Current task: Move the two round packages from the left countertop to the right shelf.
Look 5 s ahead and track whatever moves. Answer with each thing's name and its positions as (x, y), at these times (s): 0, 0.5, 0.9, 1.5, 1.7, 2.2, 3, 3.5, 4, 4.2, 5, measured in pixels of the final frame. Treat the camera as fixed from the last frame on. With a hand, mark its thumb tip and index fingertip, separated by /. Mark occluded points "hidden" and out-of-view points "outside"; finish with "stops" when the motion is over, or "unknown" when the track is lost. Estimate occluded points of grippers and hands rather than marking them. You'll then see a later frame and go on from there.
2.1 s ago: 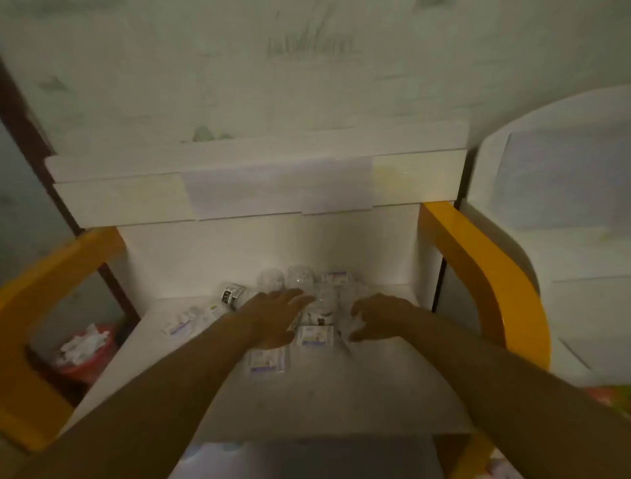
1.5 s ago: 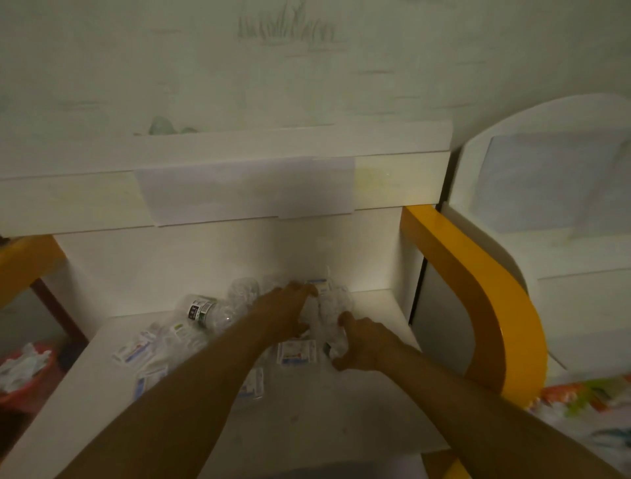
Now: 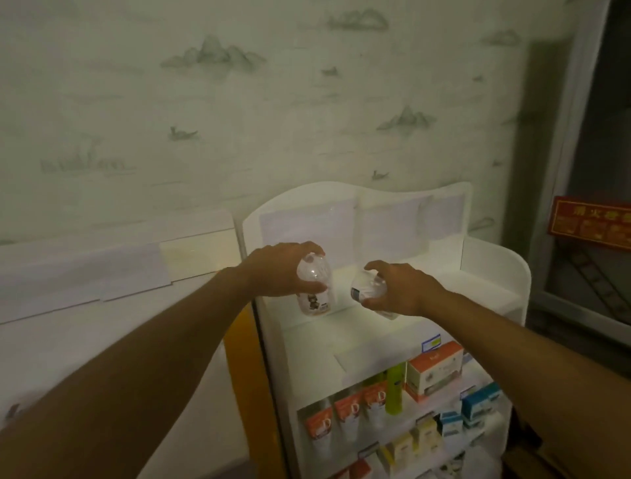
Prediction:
round clear jar with black-and-white label: (314, 284) (350, 290) (379, 298) (402, 288) (398, 293) stops
clear round bottle with dark label: (369, 290) (396, 282) (414, 281) (451, 274) (462, 275) (458, 266) (462, 264) (462, 264) hidden hidden hidden
left hand: (328, 288)/(323, 254) (358, 295)/(358, 268) (385, 298)/(389, 275) (411, 288)/(409, 269) (408, 290)/(405, 270) (410, 289)/(406, 269) (383, 264)/(384, 246) (302, 270)/(302, 253) (136, 353)/(139, 330) (106, 384)/(113, 359) (125, 366)/(138, 342)
right hand: (357, 302)/(365, 267) (390, 293)/(393, 270) (413, 294)/(410, 271) (448, 284)/(443, 268) (455, 284)/(452, 269) (454, 278)/(446, 262) (417, 248)/(413, 238) (345, 250)/(340, 244) (234, 293)/(228, 275) (204, 308)/(200, 290) (148, 357)/(153, 336)

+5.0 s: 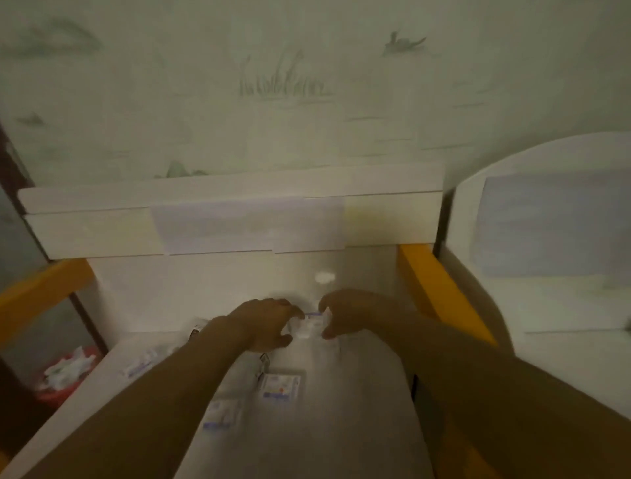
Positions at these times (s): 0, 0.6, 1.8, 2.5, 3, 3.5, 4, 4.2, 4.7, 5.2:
small clear box with blue-striped label: (311, 321) hidden (355, 230) outside outside outside outside outside outside outside
clear round bottle: (325, 346) (323, 339) (417, 233) outside outside outside outside outside outside outside
left hand: (295, 334)/(306, 308) (315, 340)/(327, 311) (355, 253)/(370, 212) outside outside outside outside outside outside outside
right hand: (320, 332)/(321, 305) (319, 367)/(331, 323) (403, 245)/(410, 195) outside outside outside outside outside outside outside

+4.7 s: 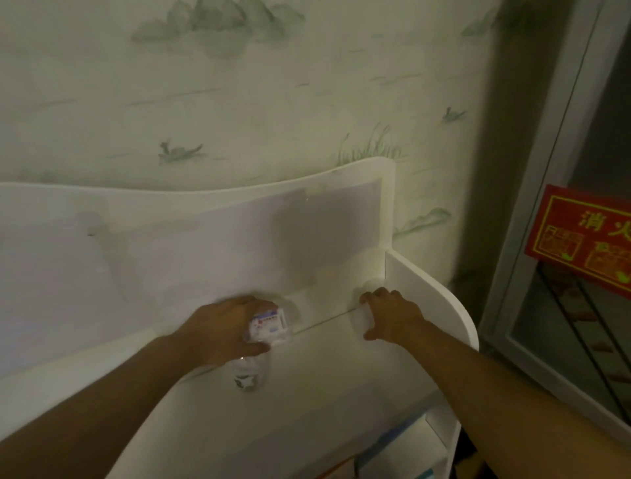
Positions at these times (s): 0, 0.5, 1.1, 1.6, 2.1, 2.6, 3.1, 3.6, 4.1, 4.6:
small clear box with blue-striped label: (268, 327) (151, 359) (54, 462) (61, 462) (38, 472) stops
left hand: (273, 342)/(280, 297) (144, 380)/(161, 326) outside/(57, 434) outside/(67, 427) outside outside outside outside outside outside
right hand: (361, 337)/(362, 297) (294, 308)/(296, 284) (142, 377)/(142, 355) (150, 379)/(152, 356) (34, 360)/(42, 324) outside outside outside outside outside

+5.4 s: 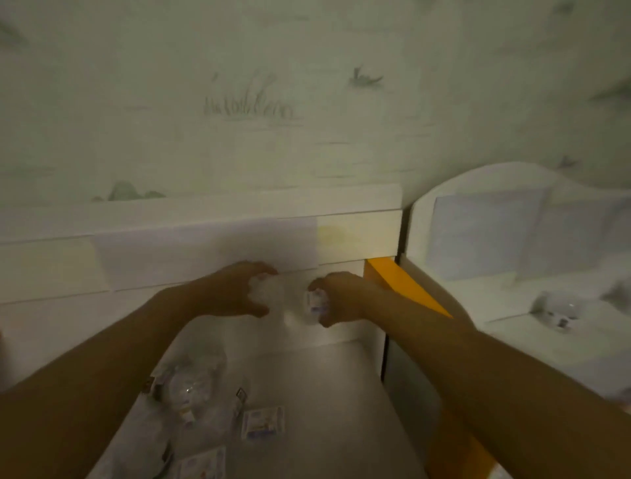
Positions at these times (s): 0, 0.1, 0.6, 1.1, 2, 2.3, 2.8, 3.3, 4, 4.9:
round clear jar: (264, 291) (288, 263) (437, 233) (553, 295) (464, 281) (465, 282) (550, 280) (577, 306) (554, 308) hidden
small clear box with blue-striped label: (315, 302) (328, 283) (474, 252) (611, 307) (455, 329) stops
left hand: (269, 311)/(279, 272) (290, 282)/(297, 241) (447, 250)/(456, 203) (571, 311)/(564, 270) (474, 294)/(473, 263) (473, 291)/(475, 264) (564, 292)/(557, 266) (596, 317)/(580, 293) (550, 302)/(555, 283) (521, 278)/(503, 260)
right hand: (321, 322)/(310, 284) (334, 301)/(321, 263) (481, 268)/(467, 230) (627, 323)/(601, 288) (460, 342)/(450, 313) (462, 348)/(448, 313) (567, 294)/(552, 276) (628, 290)/(610, 277) (630, 297)/(611, 285) (558, 268)/(534, 250)

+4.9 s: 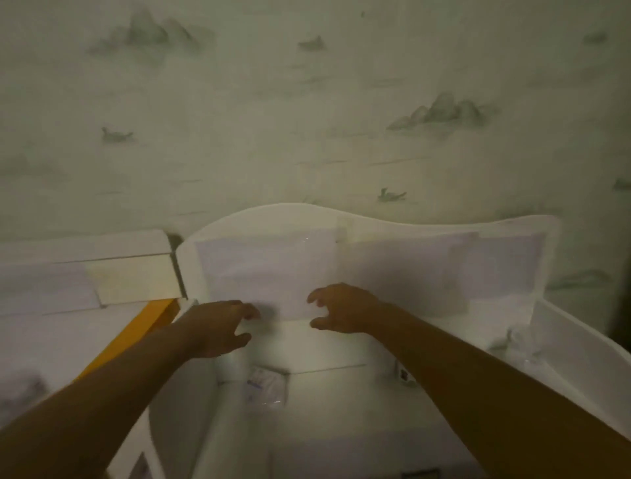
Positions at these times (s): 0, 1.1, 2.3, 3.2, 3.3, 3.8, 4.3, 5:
clear round bottle with dark label: hidden outside outside outside outside (104, 325) (230, 376) (254, 348)
small clear box with blue-striped label: hidden outside outside outside (1, 347) (153, 344) (297, 413) (275, 413)
left hand: (255, 331)/(262, 309) outside outside/(18, 404) outside/(4, 318) outside/(12, 312) (112, 356)/(150, 285) (234, 407)/(263, 340) (254, 367)/(279, 325)
right hand: (310, 321)/(309, 297) outside/(20, 366) outside/(22, 435) (5, 374)/(36, 332) (10, 362)/(42, 319) (151, 363)/(179, 317) (283, 434)/(304, 383) (264, 432)/(276, 400)

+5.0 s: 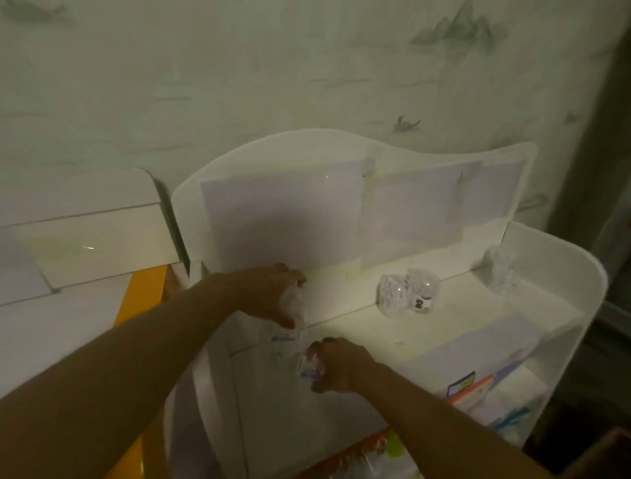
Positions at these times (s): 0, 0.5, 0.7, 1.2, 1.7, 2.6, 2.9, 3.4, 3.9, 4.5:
clear round bottle with dark label: (294, 303) (310, 289) (345, 284) (492, 275) (493, 281) (521, 267) hidden hidden hidden hidden
small clear box with blue-striped label: (312, 367) (294, 365) (294, 365) (294, 365) (294, 365) (294, 365) (294, 365) (294, 365) hidden hidden
left hand: (298, 324)/(307, 276) (315, 310)/(322, 264) (351, 307)/(353, 261) (499, 294)/(485, 249) (499, 297)/(479, 265) (481, 244)/(473, 227) (397, 238)/(388, 215) (134, 325)/(133, 276) outside outside
right hand: (312, 387)/(310, 354) (306, 367)/(309, 333) (363, 320)/(359, 302) (513, 271)/(504, 258) (544, 282)/(534, 270) (520, 240)/(509, 224) (428, 230)/(415, 210) (237, 301)/(233, 257) outside outside

